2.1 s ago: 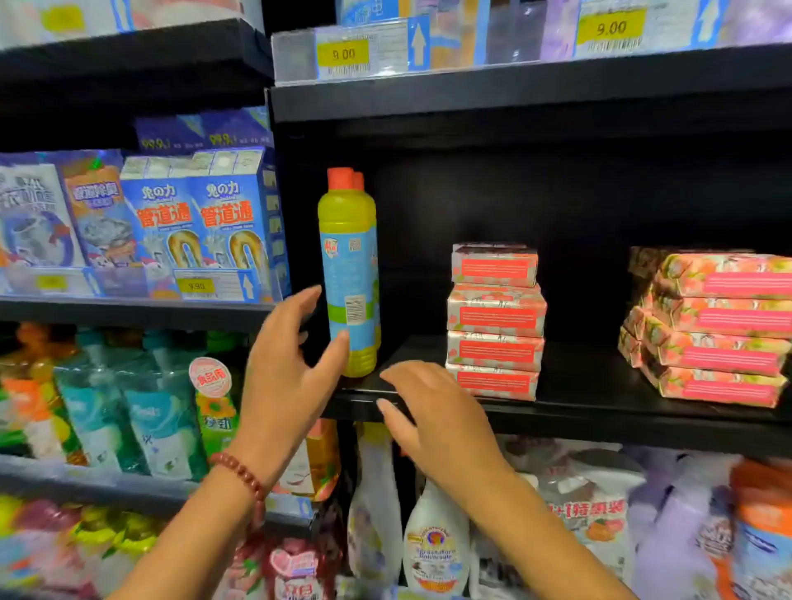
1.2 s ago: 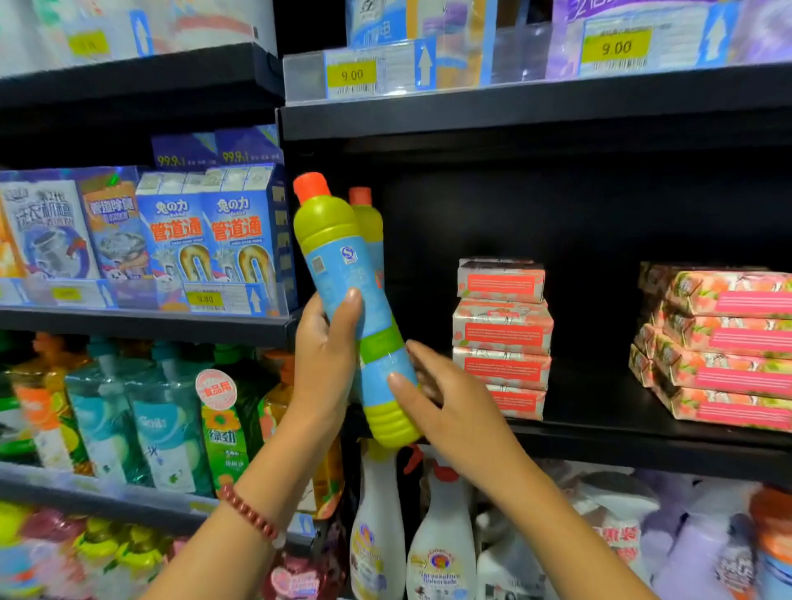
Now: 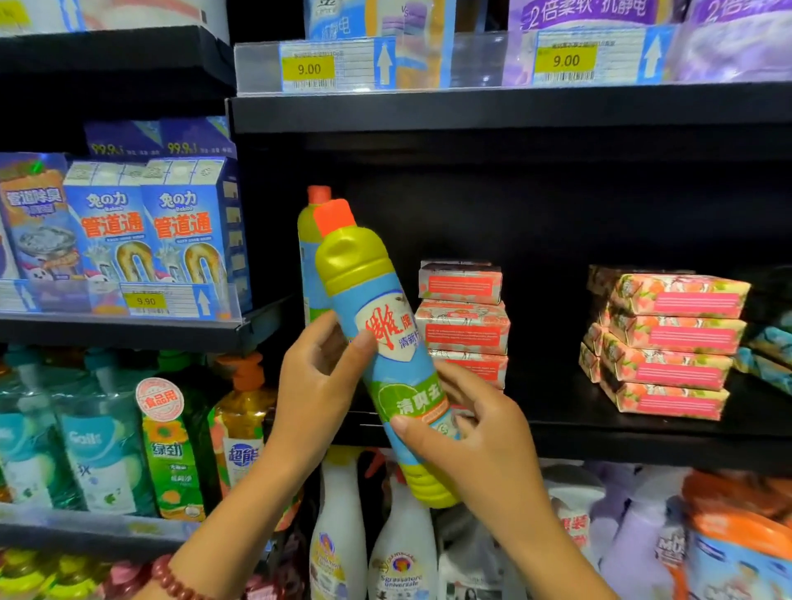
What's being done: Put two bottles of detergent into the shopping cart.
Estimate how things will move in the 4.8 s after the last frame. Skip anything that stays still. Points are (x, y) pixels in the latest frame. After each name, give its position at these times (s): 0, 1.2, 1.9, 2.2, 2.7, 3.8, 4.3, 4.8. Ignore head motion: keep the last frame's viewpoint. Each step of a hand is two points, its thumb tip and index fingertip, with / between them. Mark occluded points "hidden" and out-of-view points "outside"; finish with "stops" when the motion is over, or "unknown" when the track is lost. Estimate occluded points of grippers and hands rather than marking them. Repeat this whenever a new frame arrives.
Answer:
yellow detergent bottle with red cap: (387, 353) (548, 293) stops
yellow detergent bottle with red cap: (313, 272) (313, 272) (313, 272) (321, 278) (328, 283) (353, 343) (360, 374) (439, 394)
left hand: (371, 331)/(377, 316) (386, 398)/(378, 401) (340, 347)/(335, 329) (348, 298)/(313, 265) (351, 272)/(317, 270) (381, 287)/(359, 283) (348, 301)/(371, 294) (461, 328)/(454, 320)
right hand: (386, 423)/(405, 367) (526, 345)/(545, 319) (363, 416)/(366, 381) (338, 420)/(345, 397) (339, 447)/(355, 429) (336, 454)/(390, 395) (355, 436)/(365, 378) (399, 458)/(414, 380)

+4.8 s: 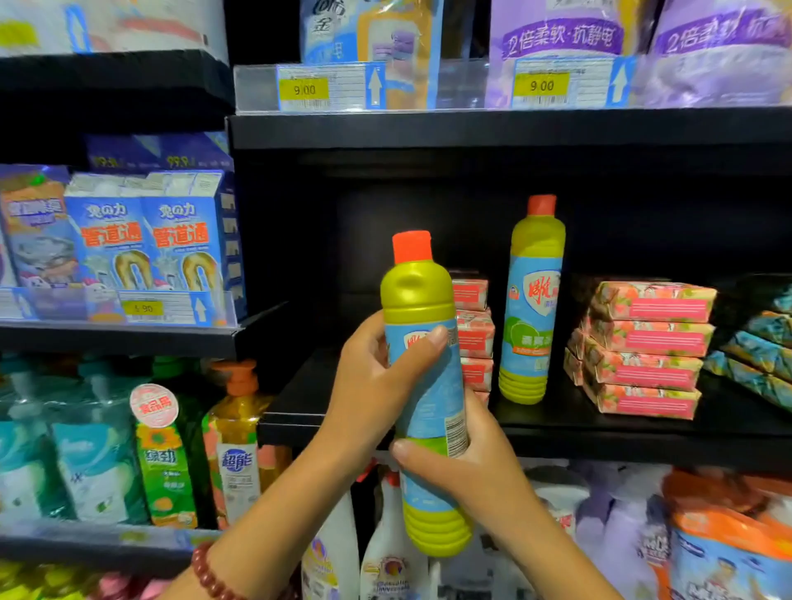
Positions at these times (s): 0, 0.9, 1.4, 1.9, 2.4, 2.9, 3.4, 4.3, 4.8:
yellow detergent bottle with red cap: (532, 301) (525, 295) (561, 333) outside hidden hidden hidden hidden hidden
yellow detergent bottle with red cap: (426, 393) (720, 402) (740, 413) outside hidden hidden hidden hidden hidden
left hand: (446, 331)/(440, 324) (559, 292)/(516, 284) (605, 309)/(577, 300) outside unknown
right hand: (389, 454)/(403, 382) (669, 448)/(667, 395) (674, 456)/(695, 406) outside unknown

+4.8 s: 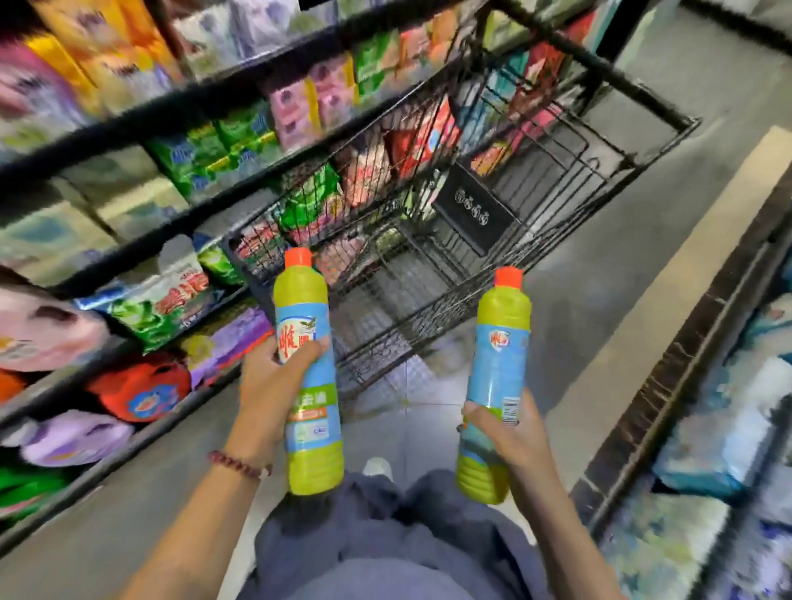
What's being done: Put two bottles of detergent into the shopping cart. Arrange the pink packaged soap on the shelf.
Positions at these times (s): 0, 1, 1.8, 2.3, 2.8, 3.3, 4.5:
yellow detergent bottle with red cap: (307, 371) (319, 307) (325, 332) (320, 320) (325, 332) (325, 332) hidden
yellow detergent bottle with red cap: (495, 385) (361, 284) (355, 321) (347, 307) (347, 312) (347, 312) hidden
left hand: (323, 339)/(320, 342) (323, 293)/(319, 303) (331, 325)/(316, 325) (327, 312)/(317, 312) (322, 389)/(300, 378) outside outside
right hand: (459, 407)/(479, 392) (356, 294)/(355, 291) (352, 327)/(362, 319) (345, 298)/(350, 298) (373, 306)/(359, 294) (293, 514)/(276, 505) outside

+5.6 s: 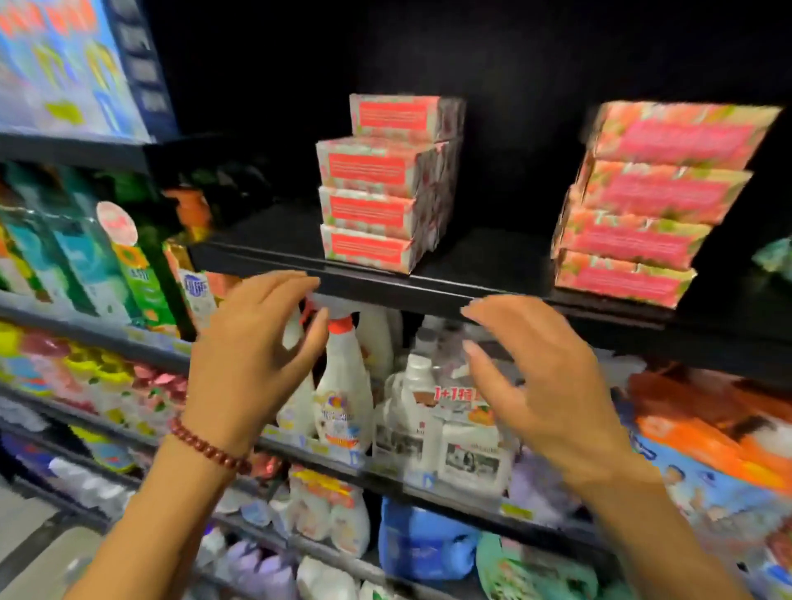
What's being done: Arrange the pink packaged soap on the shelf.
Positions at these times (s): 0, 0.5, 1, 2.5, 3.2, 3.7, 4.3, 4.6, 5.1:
pink packaged soap bar: (377, 165) (366, 166) (356, 154) (320, 125) (285, 133) (266, 204) (288, 221) (294, 217) (273, 201)
left hand: (323, 312)/(310, 288) (330, 237)/(331, 259) (306, 207)/(334, 238) (316, 174)/(319, 87) (274, 168)/(282, 100) (268, 225)/(257, 180) (291, 244)/(287, 210) (287, 233)/(295, 196) (297, 221)/(303, 213)
right hand: (468, 340)/(467, 310) (363, 180)/(395, 141) (345, 180)/(388, 131) (340, 131)/(387, 74) (325, 173)/(325, 116) (346, 241)/(378, 216) (336, 276)/(348, 271) (346, 286)/(352, 276) (364, 219)/(382, 200)

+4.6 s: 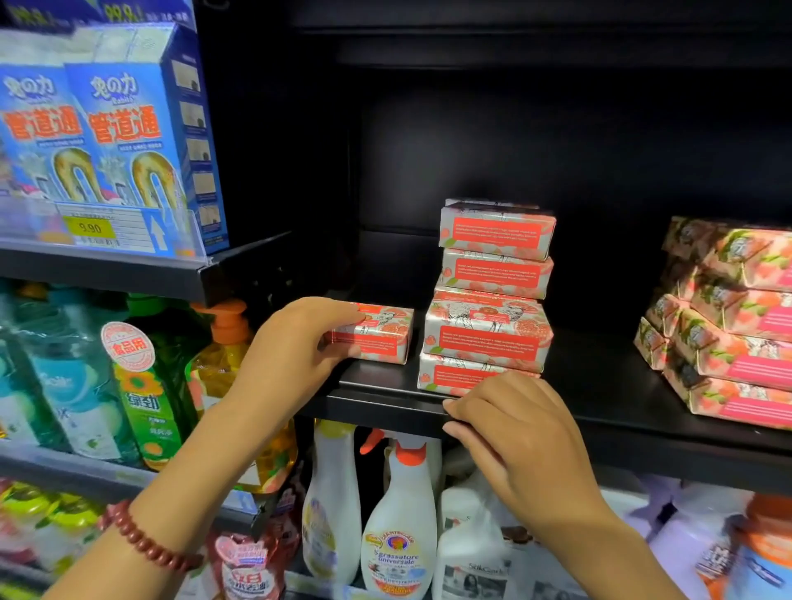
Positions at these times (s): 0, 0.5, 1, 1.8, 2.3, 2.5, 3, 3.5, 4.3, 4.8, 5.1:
pink packaged soap bar: (488, 329) (488, 329) (471, 342) (396, 309) (402, 293) (383, 289) (395, 290) (328, 269) (355, 293) (339, 280) (339, 280)
left hand: (353, 347)/(359, 304) (384, 343)/(386, 331) (395, 348)/(389, 372) (419, 345)/(409, 287) (432, 350)/(422, 264) (432, 352)/(421, 252) (395, 350)/(400, 252) (375, 316)/(348, 248) (353, 304)/(353, 266) (366, 331)/(361, 312) (387, 369)/(390, 383)
right hand: (450, 422)/(452, 407) (502, 357)/(510, 329) (491, 384)/(504, 327) (441, 349)/(456, 257) (477, 329)/(480, 273) (430, 362)/(454, 244) (467, 309)/(483, 279) (447, 340)/(456, 299) (428, 438)/(423, 410) (433, 411)/(430, 398) (466, 385)/(476, 333)

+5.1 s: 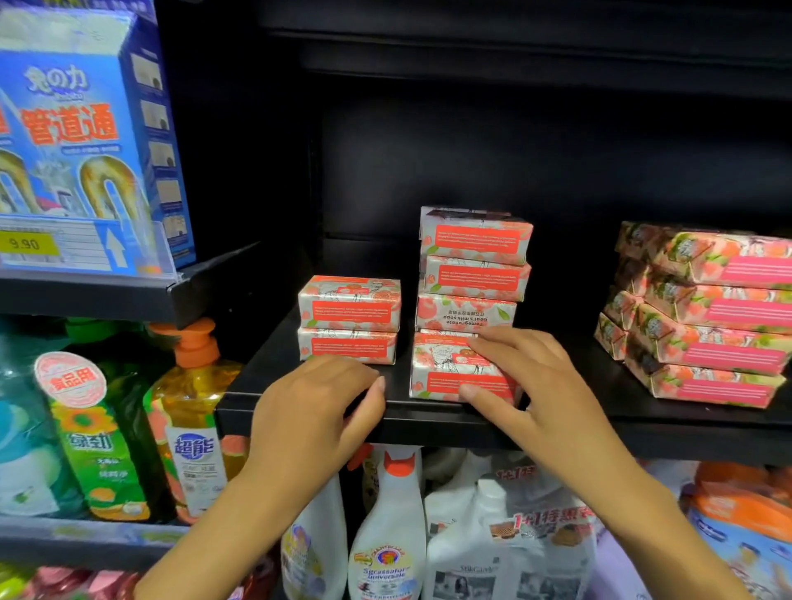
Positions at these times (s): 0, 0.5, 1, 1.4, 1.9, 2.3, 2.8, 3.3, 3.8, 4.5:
pink packaged soap bar: (462, 369) (467, 372) (440, 334) (448, 323) (434, 328) (431, 324) (366, 295) (355, 265) stops
left hand: (381, 381)/(380, 394) (394, 373)/(391, 379) (435, 372)/(426, 308) (416, 360)/(416, 287) (429, 374)/(413, 278) (396, 354)/(393, 275) (358, 326)/(347, 264) (348, 273)/(342, 246) (333, 287)/(323, 249) (384, 379)/(373, 397)
right hand: (463, 390)/(462, 337) (447, 413)/(467, 327) (448, 378)/(470, 272) (485, 333)/(483, 304) (453, 347)/(481, 245) (429, 350)/(462, 297) (424, 363)/(436, 286) (425, 419)/(419, 394) (421, 423)/(414, 396) (467, 274)/(491, 228)

